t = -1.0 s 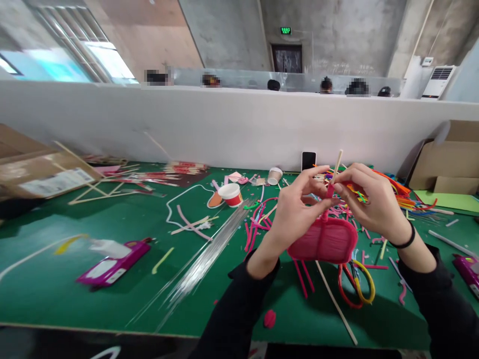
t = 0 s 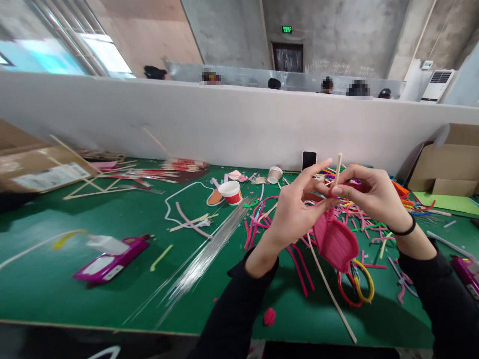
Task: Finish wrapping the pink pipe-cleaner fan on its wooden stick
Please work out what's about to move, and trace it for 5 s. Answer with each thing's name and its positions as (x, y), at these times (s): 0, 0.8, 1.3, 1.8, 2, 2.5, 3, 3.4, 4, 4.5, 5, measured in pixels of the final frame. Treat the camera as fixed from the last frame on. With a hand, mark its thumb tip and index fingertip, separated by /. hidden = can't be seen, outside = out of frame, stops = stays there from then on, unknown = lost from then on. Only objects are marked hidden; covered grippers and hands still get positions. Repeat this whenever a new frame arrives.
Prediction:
pink pipe-cleaner fan on wooden stick: (334, 237) (324, 241) (324, 230) (317, 243) (329, 233) (324, 248) (327, 248) (323, 236) (335, 231) (324, 234) (331, 232)
left hand: (343, 199)/(334, 161) (336, 205)/(330, 157) (341, 192)/(327, 154) (347, 215)/(341, 158) (347, 203)/(335, 156) (343, 197)/(333, 165) (347, 206)/(334, 168) (341, 194)/(322, 151) (346, 195)/(333, 160) (346, 196)/(331, 154) (342, 194)/(323, 151)
right hand: (327, 191)/(334, 191) (334, 193)/(335, 195) (328, 184)/(334, 188) (339, 206)/(339, 204) (334, 190)/(340, 189) (339, 191)/(344, 193) (333, 189)/(338, 191) (331, 189)/(333, 191) (327, 187)/(337, 188) (331, 183)/(338, 187) (332, 184)/(332, 187)

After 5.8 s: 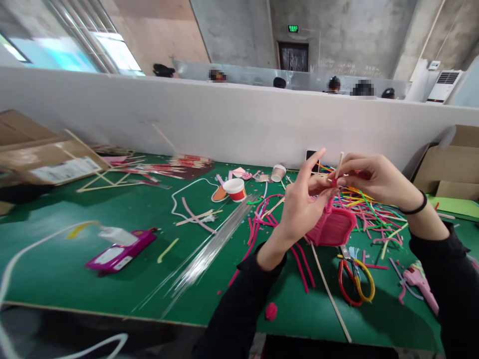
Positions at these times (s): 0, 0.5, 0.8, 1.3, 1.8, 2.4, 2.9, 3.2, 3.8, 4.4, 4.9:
pink pipe-cleaner fan on wooden stick: (331, 224) (328, 226) (330, 219) (330, 227) (331, 230) (336, 232) (325, 238) (321, 230) (310, 233) (344, 250) (325, 228)
left hand: (340, 188)/(323, 150) (340, 186)/(323, 149) (338, 188)/(324, 145) (338, 189)/(327, 150) (341, 189)/(323, 149) (344, 187)/(325, 147) (340, 187)/(325, 148) (337, 185)/(323, 147) (335, 182)/(314, 162) (351, 208)/(322, 192) (351, 196)/(315, 187)
right hand: (332, 181)/(332, 185) (329, 174)/(337, 180) (326, 175)/(340, 185) (333, 176)/(336, 186) (326, 174)/(334, 182) (326, 173)/(337, 178) (329, 170)/(334, 176) (321, 168)/(331, 173) (340, 162)/(329, 166) (346, 187)/(339, 194) (340, 178)/(334, 181)

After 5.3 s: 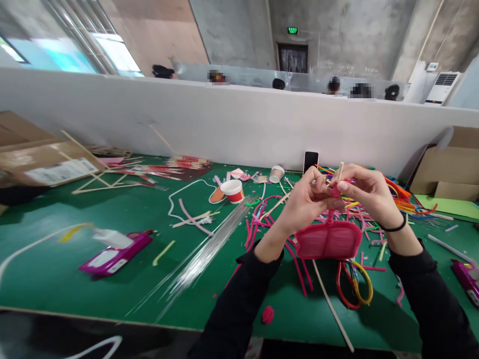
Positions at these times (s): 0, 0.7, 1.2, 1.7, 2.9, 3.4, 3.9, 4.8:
pink pipe-cleaner fan on wooden stick: (329, 237) (330, 241) (333, 241) (332, 220) (328, 256) (318, 275) (315, 220) hidden
left hand: (349, 205)/(318, 191) (351, 207)/(320, 190) (350, 213)/(322, 193) (338, 188)/(311, 168) (343, 206)/(323, 156) (336, 206)/(313, 145) (310, 172)/(290, 147) unknown
right hand: (336, 187)/(335, 188) (337, 188)/(338, 190) (338, 188)/(336, 196) (319, 176)/(327, 180) (326, 182)/(328, 190) (327, 180)/(326, 186) (303, 173)/(305, 179) (349, 200)/(352, 204)

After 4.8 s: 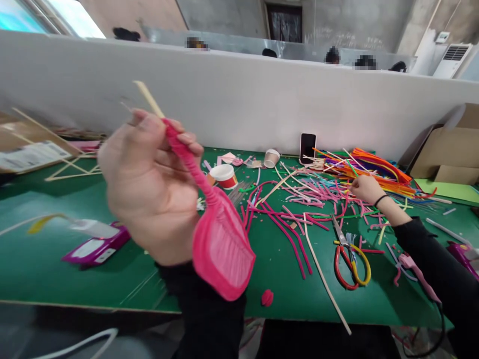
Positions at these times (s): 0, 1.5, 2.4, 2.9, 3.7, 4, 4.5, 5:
pink pipe-cleaner fan on wooden stick: hidden (271, 228) (276, 229) (282, 232) (286, 231) stops
long pink pipe cleaner: hidden (354, 171) (371, 137) (335, 231) (320, 233) (321, 166) (323, 165) (321, 169)
right hand: (349, 185)/(351, 189) (348, 162)/(348, 163) (377, 107)/(371, 107) (339, 167)/(324, 144) (319, 168)/(322, 181) (321, 168)/(326, 186) (323, 169)/(331, 187) (319, 173)/(319, 189)

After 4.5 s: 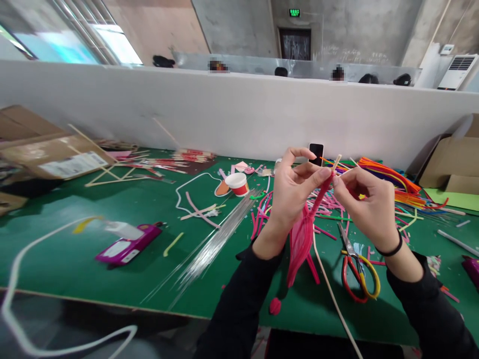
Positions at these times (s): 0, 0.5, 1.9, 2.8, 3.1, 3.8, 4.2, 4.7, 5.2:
pink pipe-cleaner fan on wooden stick: (302, 237) (300, 237) (317, 260) (299, 266) (320, 235) (321, 230) (317, 233) (322, 238) (331, 239)
long pink pipe cleaner: (333, 176) (331, 179) (340, 189) (347, 186) (341, 173) (337, 176) (337, 182) (372, 148) (384, 148)
left hand: (334, 170)/(311, 158) (332, 168)/(304, 165) (341, 178)/(337, 172) (328, 181)/(319, 166) (330, 181)/(322, 160) (337, 177)/(314, 156) (339, 187)/(317, 158) (349, 204)/(328, 162) (337, 192)/(316, 176)
right hand: (333, 179)/(340, 195) (329, 182)/(328, 197) (340, 186)/(335, 189) (345, 187)/(346, 192) (341, 172)/(341, 177) (338, 174)/(333, 180) (329, 178)/(332, 183) (343, 196)/(343, 199) (338, 194)/(338, 194)

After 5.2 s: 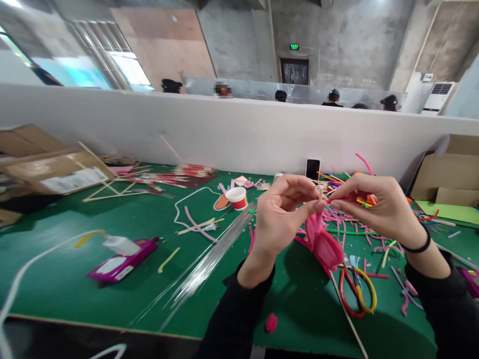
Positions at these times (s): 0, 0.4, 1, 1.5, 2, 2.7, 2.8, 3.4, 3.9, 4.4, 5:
long pink pipe cleaner: (365, 167) (374, 171) (336, 200) (341, 195) (343, 195) (339, 189) (338, 189) (342, 188) (352, 197) (362, 196) (352, 193)
left hand: (330, 203)/(312, 189) (327, 195)/(312, 187) (334, 205)/(315, 192) (335, 195)/(323, 184) (338, 197)/(320, 189) (336, 193)/(317, 178) (336, 192)/(316, 180) (337, 192)/(319, 181) (347, 205)/(327, 186) (338, 198)/(326, 180) (341, 199)/(328, 179)
right hand: (330, 204)/(330, 204) (329, 196)/(332, 201) (329, 203)/(328, 202) (336, 192)/(332, 196) (330, 196)/(332, 199) (332, 193)/(332, 195) (332, 193)/(332, 194) (333, 191)/(330, 193) (335, 200)/(335, 201) (337, 198)/(335, 199) (344, 195)/(337, 194)

